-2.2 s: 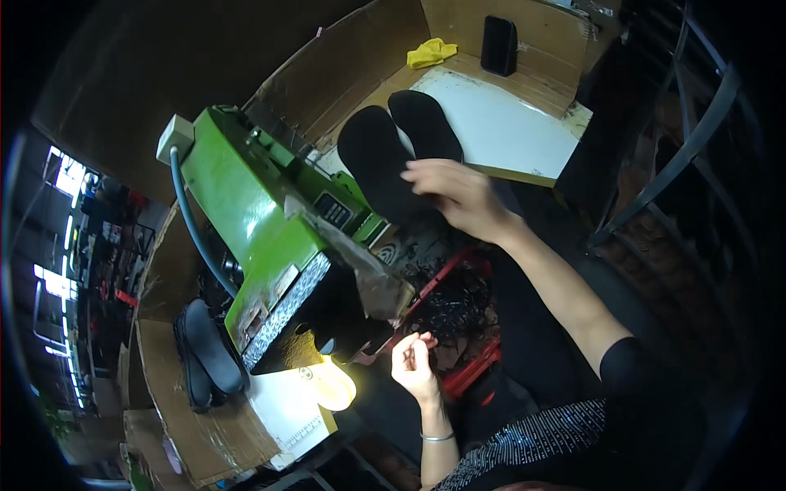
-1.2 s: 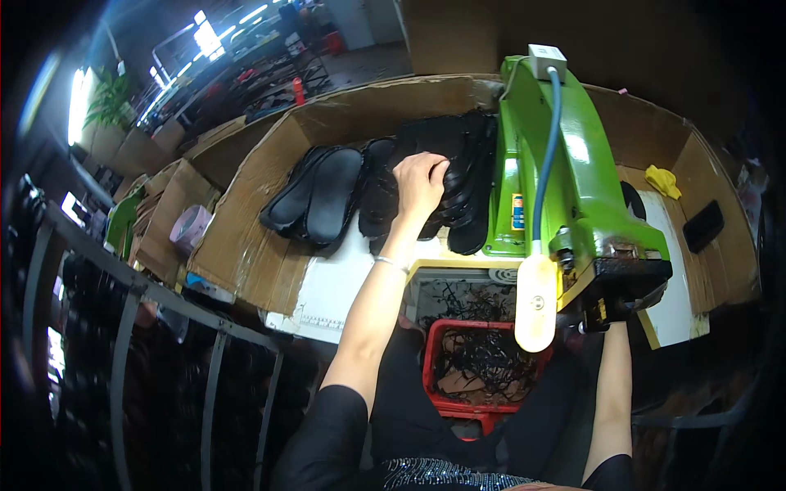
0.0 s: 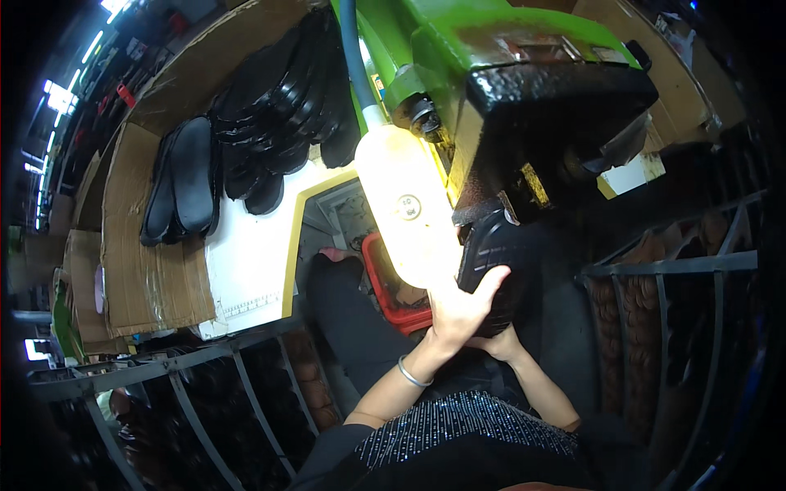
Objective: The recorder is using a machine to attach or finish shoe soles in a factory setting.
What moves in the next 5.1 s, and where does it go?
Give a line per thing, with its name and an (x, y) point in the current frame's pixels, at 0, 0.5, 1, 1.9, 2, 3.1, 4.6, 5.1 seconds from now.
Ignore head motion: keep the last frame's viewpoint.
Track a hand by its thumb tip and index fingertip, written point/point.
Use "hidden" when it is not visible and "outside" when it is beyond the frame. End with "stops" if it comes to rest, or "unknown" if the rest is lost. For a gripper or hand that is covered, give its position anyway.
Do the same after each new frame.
black shoe sole: (494, 264) (499, 277) (508, 273) (527, 272) (533, 269) (429, 259) (430, 277) (486, 260)
left hand: (503, 268)/(468, 236) (492, 245)/(477, 239) (480, 256)/(471, 245) (480, 261)/(464, 242) (480, 261)/(463, 240) (386, 268)/(373, 248) (409, 301)/(401, 286) (459, 261)/(447, 245)
right hand: (463, 341)/(469, 305) (460, 336)/(463, 304) (509, 327)/(514, 308) (556, 318)/(566, 288) (563, 312)/(574, 283) (549, 223)/(560, 199) (462, 237)/(480, 200) (485, 302)/(485, 278)

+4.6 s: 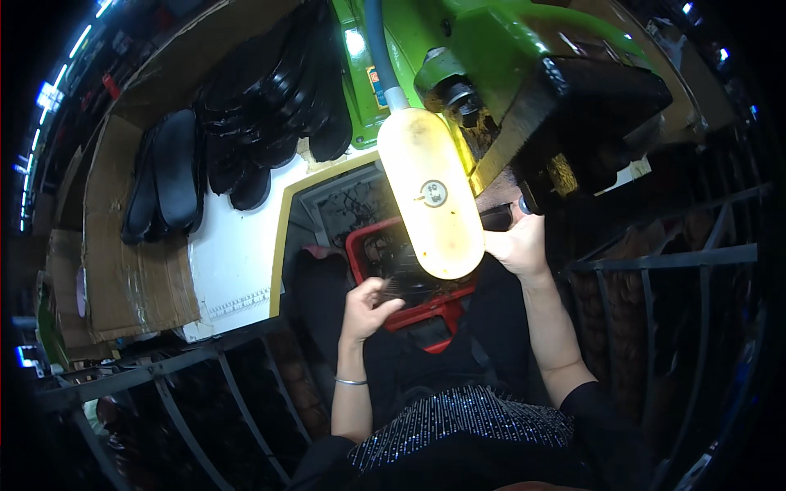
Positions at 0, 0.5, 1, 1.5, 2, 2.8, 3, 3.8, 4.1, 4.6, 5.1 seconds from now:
black shoe sole: (424, 273) (478, 256) (525, 244) (513, 239) (490, 234) (451, 257) (465, 256) (472, 263) (600, 89) (541, 68) (541, 68)
black shoe sole: hidden hidden hidden hidden hidden hidden hidden hidden hidden (257, 54) (243, 82)
left hand: (400, 298)/(392, 283) (452, 257)/(440, 241) (473, 250)/(462, 230) (473, 245)/(461, 229) (376, 265)/(354, 232) (443, 304)/(437, 291) (467, 290)/(456, 261) (434, 280)/(426, 253) (365, 244)/(369, 237) (248, 98)/(239, 83) (227, 152)/(228, 149)
right hand: (459, 232)/(477, 196) (475, 298)/(474, 274) (593, 212)/(595, 199) (590, 216)/(594, 202) (544, 199)/(549, 178) (445, 247)/(461, 223) (469, 249)/(477, 229) (486, 261)/(493, 238) (608, 157)/(616, 143) (545, 143)/(551, 121) (504, 198)/(506, 189)

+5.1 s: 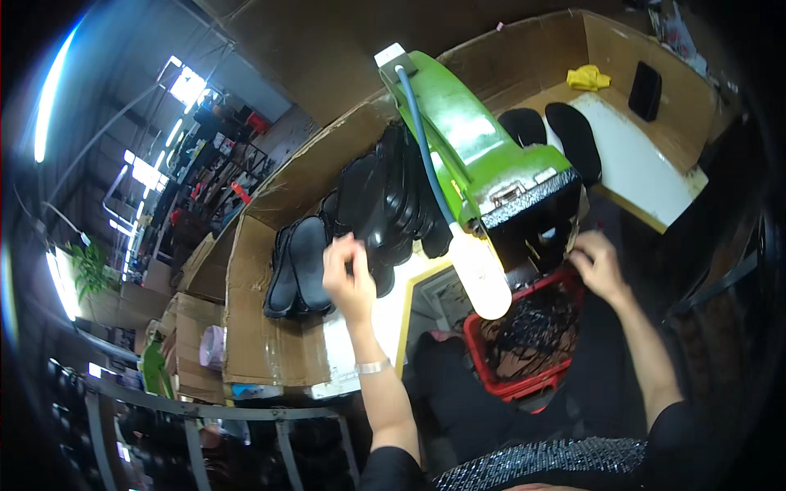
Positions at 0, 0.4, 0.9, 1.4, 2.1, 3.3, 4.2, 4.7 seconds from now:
black shoe sole: (362, 203) (504, 362) (565, 321) (582, 323) (573, 293) (507, 311) (568, 300) (569, 296)
left hand: (359, 251)/(360, 249) (467, 366)/(467, 367) (556, 322)/(544, 314) (544, 308)/(538, 299) (521, 324)/(495, 310) (472, 321)/(466, 306) (550, 303)/(542, 288) (519, 324)/(503, 305)
right hand: (577, 258)/(577, 250) (539, 353)/(533, 328) (561, 379)/(559, 365) (622, 358)/(623, 324) (638, 255)/(636, 232) (600, 247)/(600, 217) (566, 338)/(567, 317) (631, 275)/(634, 259)

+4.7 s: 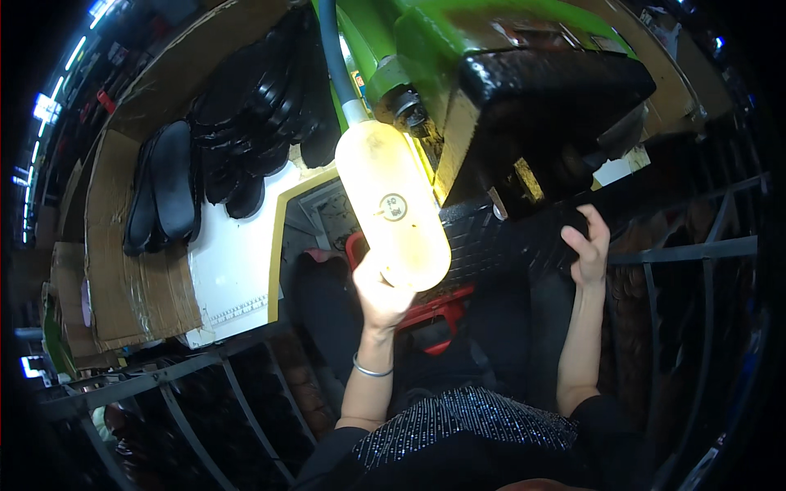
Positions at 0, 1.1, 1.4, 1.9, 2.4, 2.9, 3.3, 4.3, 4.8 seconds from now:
black shoe sole: (491, 243) (445, 258) (608, 216) (468, 60) hidden hidden hidden hidden hidden
black shoe sole: hidden (220, 73) (220, 73) (262, 48) (431, 302) (484, 270) (494, 270) (517, 265) (505, 238)
left hand: (424, 267)/(404, 242) (457, 296)/(450, 278) (350, 215)/(341, 201) (235, 114)/(236, 113) (386, 293)/(381, 286) (478, 243)/(467, 238) (455, 256)/(444, 242) (459, 256)/(443, 236) (434, 257)/(417, 232)
right hand: (563, 231)/(568, 215) (444, 266)/(479, 218) (605, 219)/(625, 211) (466, 146)/(473, 122) (453, 320)/(447, 298) (461, 333)/(463, 296) (519, 317)/(520, 290) (553, 299)/(558, 271) (580, 222)/(584, 200)

